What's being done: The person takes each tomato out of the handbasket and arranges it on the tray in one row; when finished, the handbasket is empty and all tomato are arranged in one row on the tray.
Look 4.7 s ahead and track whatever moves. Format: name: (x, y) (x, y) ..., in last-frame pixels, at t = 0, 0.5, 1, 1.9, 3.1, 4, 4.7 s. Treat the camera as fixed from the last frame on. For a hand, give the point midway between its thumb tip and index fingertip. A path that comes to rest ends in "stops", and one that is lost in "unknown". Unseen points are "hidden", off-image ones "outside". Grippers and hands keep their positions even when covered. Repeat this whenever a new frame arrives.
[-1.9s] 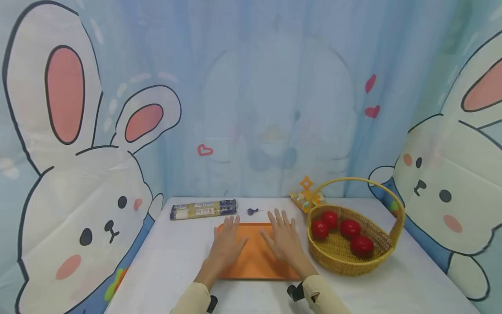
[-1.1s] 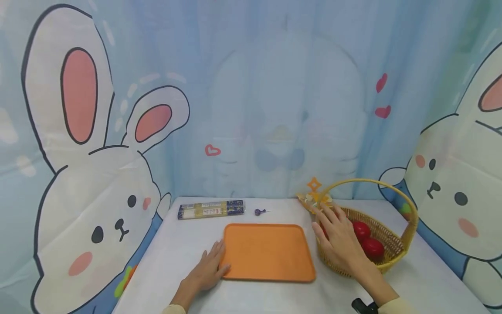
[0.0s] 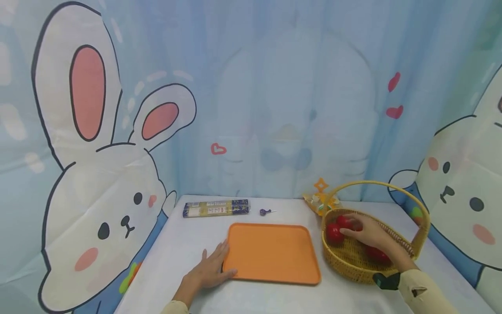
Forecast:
red tomato: (334, 234) (334, 234) (335, 232) (336, 234) (336, 235) (290, 239) (251, 244)
right hand: (353, 221) (348, 229) (345, 229) (344, 233) (346, 233) (299, 238) (261, 240)

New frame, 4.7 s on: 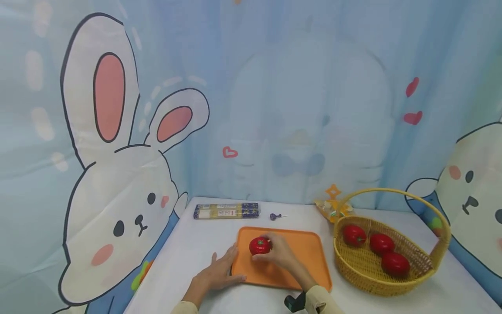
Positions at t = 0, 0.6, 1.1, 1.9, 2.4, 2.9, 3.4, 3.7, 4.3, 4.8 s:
red tomato: (260, 248) (250, 248) stops
right hand: (270, 245) (261, 243) (259, 242) (261, 240) (284, 244) (338, 231) (359, 219) (364, 223) (363, 228) (360, 228)

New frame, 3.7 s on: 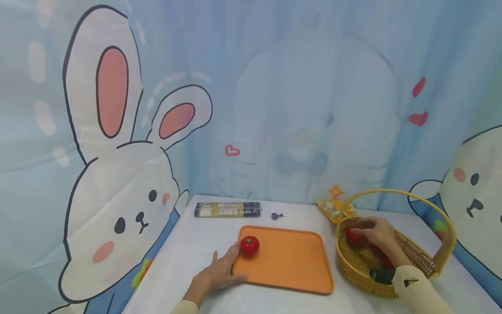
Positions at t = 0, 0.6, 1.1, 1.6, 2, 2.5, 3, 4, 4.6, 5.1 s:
red tomato: (356, 235) (354, 234) (352, 233) (350, 230) (351, 227) (353, 225) (347, 229) (293, 241) (277, 248) (273, 247)
right hand: (367, 224) (366, 229) (363, 230) (362, 227) (361, 222) (362, 219) (355, 225) (303, 237) (289, 244) (285, 242)

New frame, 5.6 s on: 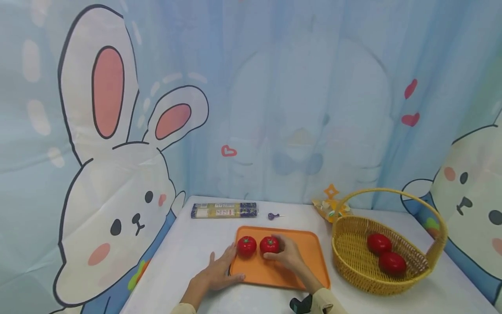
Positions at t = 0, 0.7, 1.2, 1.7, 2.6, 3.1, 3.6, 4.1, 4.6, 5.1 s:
red tomato: (379, 243) (379, 243) (379, 243) (379, 243) (375, 244) (373, 245) (366, 243) (362, 241) (359, 238) (356, 235)
right hand: (281, 241) (287, 240) (326, 245) (379, 224) unknown

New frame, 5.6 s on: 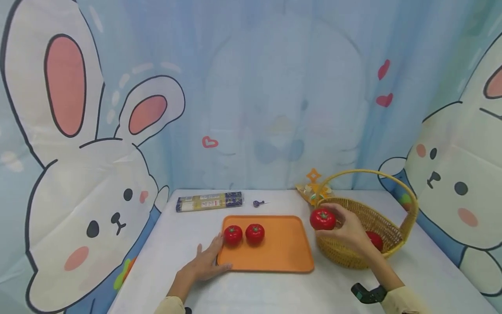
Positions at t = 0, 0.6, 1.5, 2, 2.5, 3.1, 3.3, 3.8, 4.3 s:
red tomato: (322, 220) (293, 229) (280, 234) stops
right hand: (330, 216) (302, 226) (290, 231) (289, 230) (289, 229) (288, 228) (287, 228) (287, 228) (292, 226)

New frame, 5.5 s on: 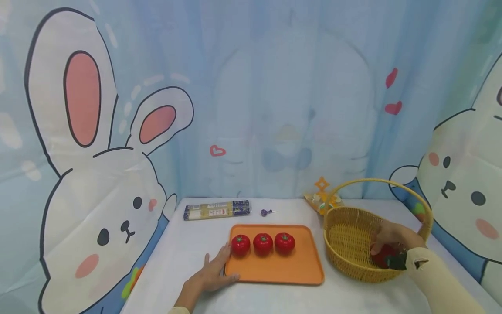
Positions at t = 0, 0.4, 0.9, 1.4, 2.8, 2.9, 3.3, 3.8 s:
red tomato: hidden (381, 254) (359, 239) (347, 236) (304, 236) (305, 236) (307, 239) (306, 241)

